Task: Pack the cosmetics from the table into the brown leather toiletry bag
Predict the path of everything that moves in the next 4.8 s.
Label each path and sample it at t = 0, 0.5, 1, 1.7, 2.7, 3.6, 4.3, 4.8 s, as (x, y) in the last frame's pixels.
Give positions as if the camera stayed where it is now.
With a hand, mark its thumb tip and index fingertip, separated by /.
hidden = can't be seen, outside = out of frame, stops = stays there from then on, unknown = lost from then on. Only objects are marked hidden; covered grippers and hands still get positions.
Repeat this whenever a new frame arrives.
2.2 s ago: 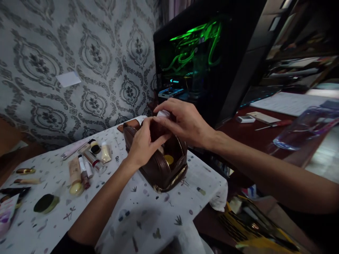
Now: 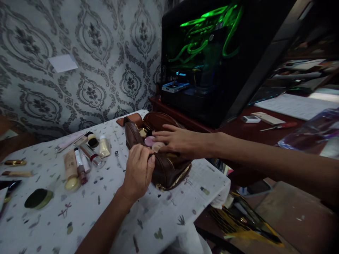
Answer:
left hand: (152, 155)/(156, 156) (152, 156)/(156, 155) (150, 158)/(154, 156) (151, 158)/(157, 154) (146, 167)/(147, 151) (146, 165)/(148, 150) (147, 164)/(150, 149) (151, 165)/(152, 148)
right hand: (170, 155)/(155, 152) (170, 156)/(171, 157) (172, 155)/(171, 157) (171, 153)/(169, 156) (170, 153)/(166, 155) (173, 152)/(166, 155) unknown

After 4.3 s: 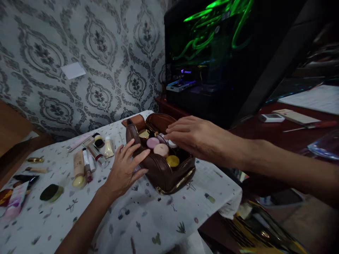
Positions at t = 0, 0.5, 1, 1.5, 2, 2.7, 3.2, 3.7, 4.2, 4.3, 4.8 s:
amber jar with gold lid: (5, 197) (5, 197) (5, 197) (5, 197) (5, 197) (5, 197) (5, 197) (5, 197) (5, 197) (5, 197) (6, 209)
small clear bottle with black cap: (91, 140) (91, 140) (91, 140) (91, 140) (91, 140) (91, 140) (91, 140) (93, 138) (77, 150) (76, 151) (73, 153)
left hand: (146, 167)/(149, 151) (149, 167)/(151, 150) (112, 168)/(108, 155) (81, 167)/(83, 163) (63, 170)/(74, 171) (72, 169)/(78, 172) (74, 158)/(79, 158) (92, 143)/(88, 140) (75, 154)/(73, 151) (71, 156)/(69, 153) (8, 193)/(4, 190)

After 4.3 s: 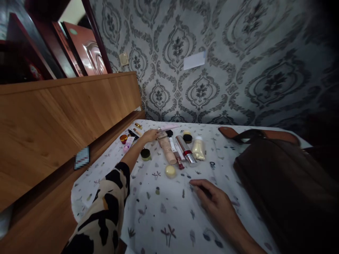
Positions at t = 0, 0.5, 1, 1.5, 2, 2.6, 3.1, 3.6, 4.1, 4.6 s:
amber jar with gold lid: (123, 138) (123, 146) (122, 154) (134, 158) (138, 163) (143, 169) (143, 169) (152, 180) (186, 196) (202, 191)
left hand: (159, 136)/(158, 132) (126, 138)/(125, 135) (122, 145)/(120, 144) (139, 154)/(136, 147) (147, 159)/(142, 152) (118, 159)/(114, 155) (130, 158)/(133, 153) (146, 170)/(149, 166) (185, 182)/(190, 179) (201, 161)/(209, 165)
right hand: (196, 186)/(190, 184) (195, 186)/(189, 184) (193, 187)/(188, 184) (193, 187)/(188, 184) (193, 187)/(188, 184) (194, 193)/(195, 180) (201, 192)/(209, 179) (201, 191)/(208, 178) (214, 184)/(206, 175) (220, 177)/(201, 175)

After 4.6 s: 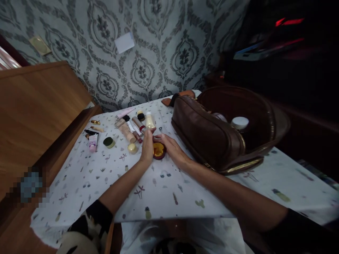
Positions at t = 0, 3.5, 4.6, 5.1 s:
amber jar with gold lid: (158, 150) (159, 160) stops
left hand: (148, 129)/(156, 130) (169, 163)/(172, 148) (165, 165)/(169, 151) (165, 161)/(169, 150)
right hand: (160, 134)/(152, 139) (242, 128)/(235, 131) (247, 143)/(249, 143) (251, 140)/(253, 144)

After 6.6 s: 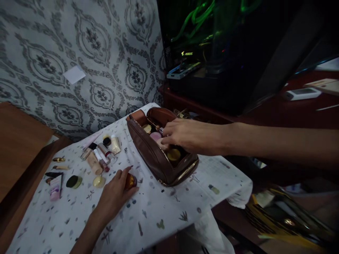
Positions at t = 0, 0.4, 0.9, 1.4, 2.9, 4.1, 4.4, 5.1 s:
amber jar with gold lid: (130, 181) (124, 180) (125, 192) (128, 207) hidden hidden (164, 157) (164, 157)
left hand: (135, 184)/(131, 168) (128, 192)/(125, 168) (120, 168)/(123, 157) (147, 163)/(157, 154) (144, 167)/(151, 158) (158, 154)/(153, 155) (154, 159)/(152, 158) (163, 162)/(156, 159)
right hand: (174, 143)/(167, 147) (134, 203)/(124, 186) (126, 200)/(122, 185) (132, 209)/(128, 208) (165, 162)/(157, 159) (174, 145)/(170, 145) unknown

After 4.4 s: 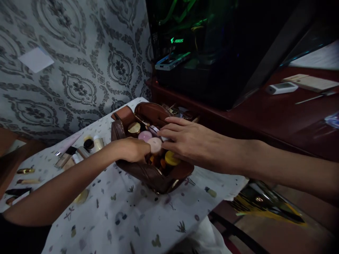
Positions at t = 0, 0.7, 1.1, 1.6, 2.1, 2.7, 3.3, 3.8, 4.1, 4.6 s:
left hand: (144, 164)/(142, 163) (155, 166)/(146, 162) (152, 165)/(146, 163) (151, 166)/(161, 158) (150, 165)/(161, 158) (156, 163)/(155, 155) (167, 160)/(164, 162) (158, 138)/(156, 142) (151, 136)/(156, 135) (151, 150)/(144, 154)

